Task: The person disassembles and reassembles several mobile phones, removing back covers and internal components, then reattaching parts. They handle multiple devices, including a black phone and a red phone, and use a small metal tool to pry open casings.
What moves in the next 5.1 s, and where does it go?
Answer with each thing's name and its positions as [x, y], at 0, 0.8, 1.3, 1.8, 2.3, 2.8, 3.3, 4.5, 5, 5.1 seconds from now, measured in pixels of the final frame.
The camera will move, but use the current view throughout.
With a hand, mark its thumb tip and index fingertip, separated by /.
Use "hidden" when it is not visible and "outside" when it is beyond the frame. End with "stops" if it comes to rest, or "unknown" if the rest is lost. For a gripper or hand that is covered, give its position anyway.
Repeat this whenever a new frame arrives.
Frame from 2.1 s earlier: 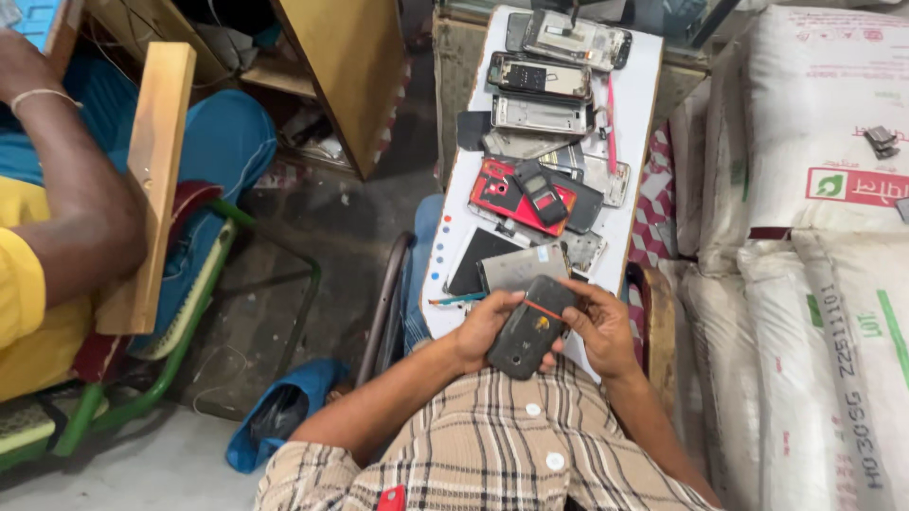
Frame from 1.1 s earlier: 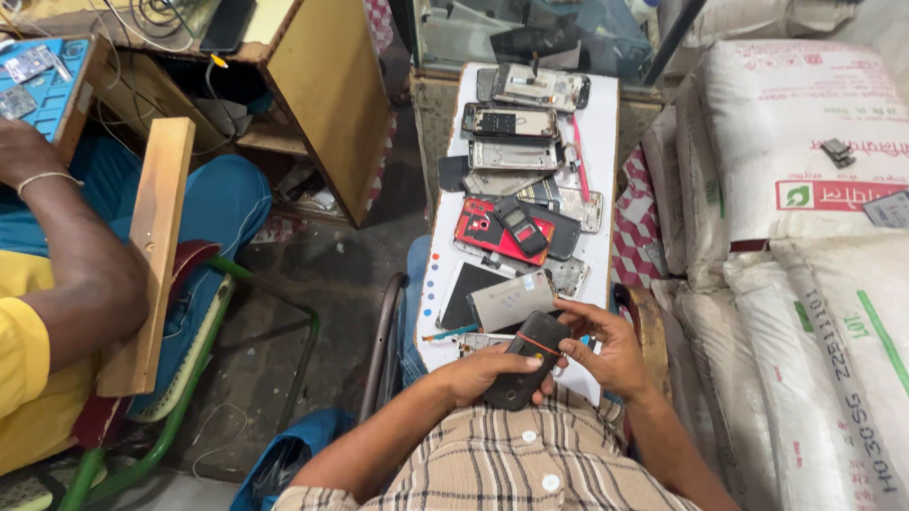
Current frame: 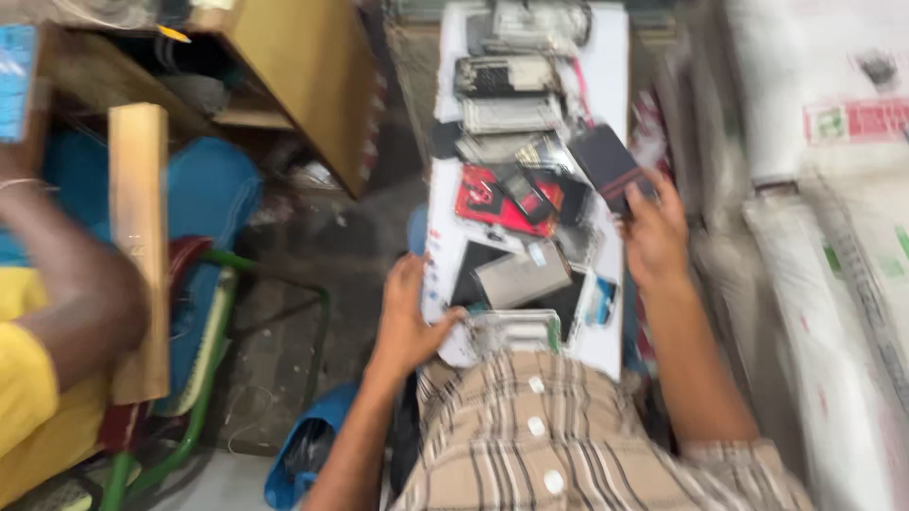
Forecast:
black phone with orange rubber band: [611, 168] [598, 212] [602, 209] [598, 220] [596, 222] [592, 224] [588, 231] [597, 232] [593, 184] [575, 165]
left hand: [460, 312]/[425, 251] [422, 293]/[422, 258] [404, 278]/[399, 257] [402, 294]/[405, 281] [432, 300]/[435, 288] [439, 301]/[440, 285] [443, 313]/[450, 298] [461, 305]/[467, 277] [467, 302]/[464, 276] [473, 295]/[470, 269]
right hand: [631, 190]/[638, 167] [620, 238]/[625, 216] [624, 242]/[629, 220] [620, 246]/[627, 222] [619, 246]/[625, 223] [614, 248]/[626, 225] [613, 255]/[622, 232] [613, 256]/[620, 233] [615, 208]/[633, 177] [599, 182]/[614, 153]

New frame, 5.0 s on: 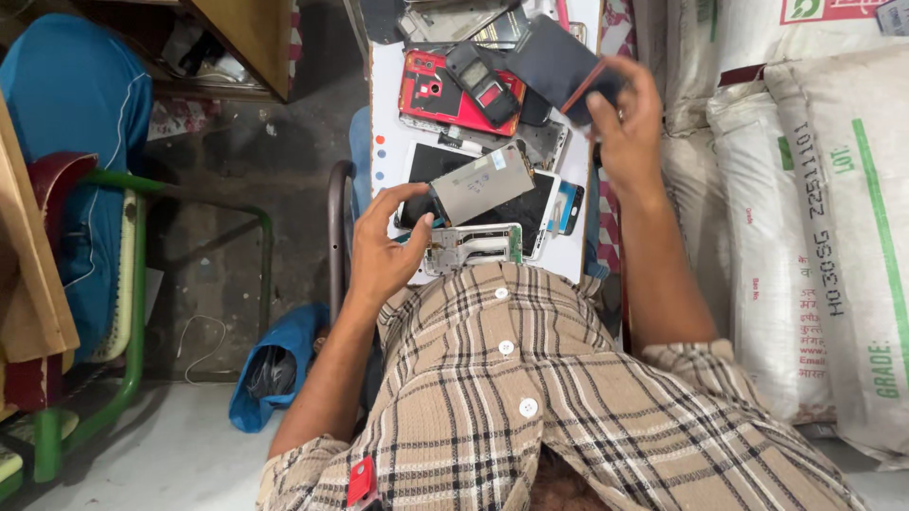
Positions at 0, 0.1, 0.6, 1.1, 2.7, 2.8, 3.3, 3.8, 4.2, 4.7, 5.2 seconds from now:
black phone with orange rubber band: [565, 71] [546, 47] [494, 30] [502, 13] [492, 45] stops
red phone back cover: [454, 95] [454, 95] [454, 95] [454, 95] [454, 95] [454, 95] [498, 131] [489, 180] [478, 187] stops
dark grey phone back cover: [523, 88] [523, 88] [523, 88] [523, 88] [523, 88] [523, 88] [542, 111] [498, 155] stops
small black keypad phone housing: [481, 84] [481, 84] [481, 84] [481, 84] [481, 84] [481, 84] [524, 122] hidden hidden hidden hidden
black hollow phone midframe: hidden hidden hidden hidden hidden hidden hidden [485, 102] [485, 102] [487, 103] [566, 64]
left hand: [426, 218]/[421, 189] [433, 210]/[428, 181] [425, 45]/[400, 23] [412, 43]/[427, 25] [407, 71]/[404, 51] [401, 94]/[398, 74] [450, 142]/[429, 128] [444, 177]/[435, 145] [400, 182]/[415, 154] [404, 209]/[405, 186] [419, 195]/[419, 169]
right hand: [588, 103]/[609, 63] [571, 71]/[590, 32] [532, 29]/[535, 0] [537, 19]/outside [560, 37]/[570, 47] [582, 69]/[590, 64] [533, 149]/[572, 96] [534, 197]/[527, 167] [552, 146]/[542, 121] [528, 144]/[525, 86] [619, 132]/[563, 117]

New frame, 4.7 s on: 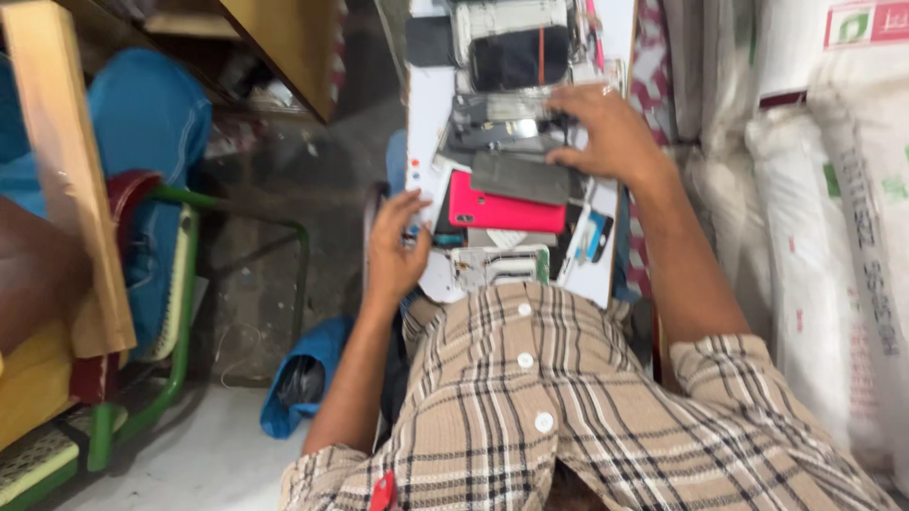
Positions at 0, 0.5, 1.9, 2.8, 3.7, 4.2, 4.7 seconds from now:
black hollow phone midframe: [508, 121] [588, 87] [545, 162] [530, 207] [489, 223] [213, 206] [341, 277]
left hand: [423, 224]/[425, 201] [439, 212]/[439, 186] [525, 177]/[530, 164] [528, 225]/[533, 190] [495, 233]/[493, 217] [171, 231]/[178, 228] [319, 225]/[324, 218]
right hand: [550, 160]/[548, 103] [644, 154]/[586, 136] [590, 180]/[550, 197] [542, 216]/[541, 211] [575, 195]/[565, 205] [885, 191]/[809, 101] [613, 233]/[619, 194]

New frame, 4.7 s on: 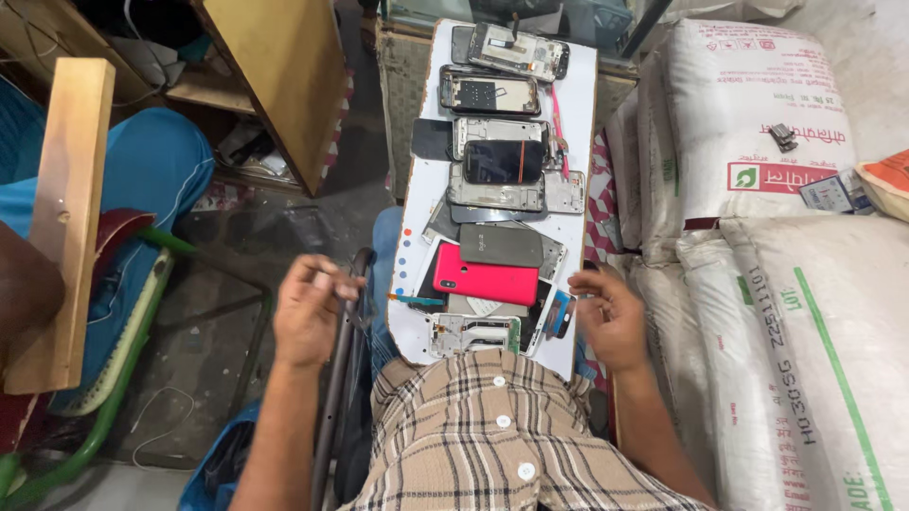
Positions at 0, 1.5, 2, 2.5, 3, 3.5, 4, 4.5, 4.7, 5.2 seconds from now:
black hollow phone midframe: [338, 319] [492, 261] [486, 266] [514, 292] [510, 301] [509, 293] [499, 286] [502, 302] [510, 307] [484, 292]
left hand: [325, 271]/[330, 266] [468, 296]/[467, 223] [462, 298]/[464, 225] [487, 347]/[472, 238] [503, 267]/[538, 258] [500, 326]/[532, 256] [494, 313]/[530, 262] [500, 323]/[528, 265] [505, 334]/[525, 258] [486, 293]/[491, 223]
right hand: [577, 305]/[582, 274] [547, 327]/[553, 318] [569, 292]/[584, 274] [574, 275]/[566, 287] [576, 250]/[573, 246] [549, 249]/[563, 240] [532, 249]/[535, 251] [528, 259]/[538, 257] [536, 251]/[549, 249] [566, 261]/[567, 257]

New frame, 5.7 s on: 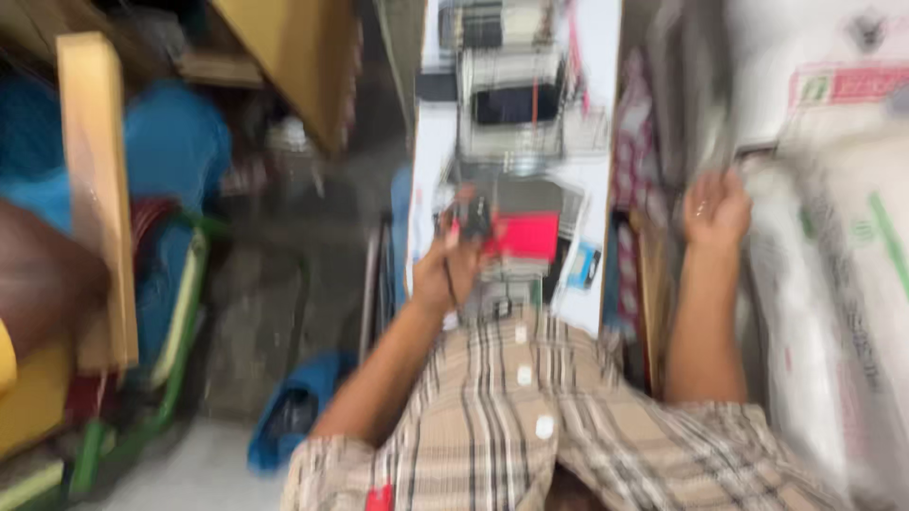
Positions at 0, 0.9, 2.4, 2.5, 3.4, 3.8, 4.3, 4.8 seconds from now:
black hollow phone midframe: [473, 258] [460, 259] [459, 262] [456, 261] [465, 255] [466, 263] [468, 261] [445, 245]
left hand: [453, 234]/[466, 192] [409, 214]/[452, 185] [416, 209]/[450, 188] [423, 210]/[451, 186] [446, 219]/[456, 190] [451, 222]/[458, 193] [454, 224]/[461, 194] [390, 211]/[428, 168]
right hand: [731, 176]/[727, 175] [668, 164]/[666, 165] outside unknown

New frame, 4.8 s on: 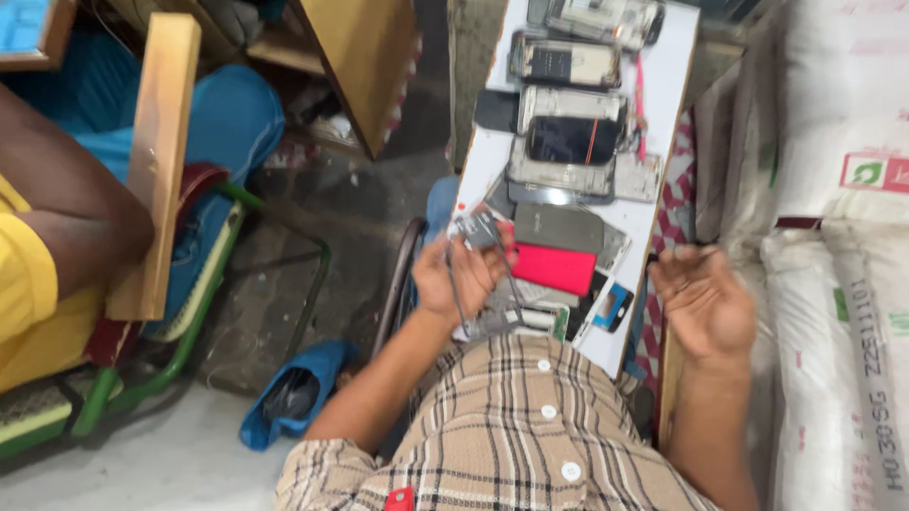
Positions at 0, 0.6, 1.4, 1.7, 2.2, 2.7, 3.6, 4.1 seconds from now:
black hollow phone midframe: [484, 277] [453, 287] [475, 289] [474, 288] [480, 283] [538, 288] [552, 283] [555, 289]
left hand: [440, 234]/[482, 202] [401, 254]/[440, 224] [428, 247]/[462, 217] [428, 245]/[462, 215] [425, 238]/[470, 211] [485, 242]/[529, 222] [514, 243]/[568, 237] [522, 244]/[573, 236]
right hand: [721, 257]/[711, 256] [678, 271]/[666, 271] [644, 277]/[636, 284] [641, 280]/[637, 288] [644, 279]/[641, 284] [630, 291]/[634, 284] [549, 263]/[562, 263] [571, 251]/[584, 252]

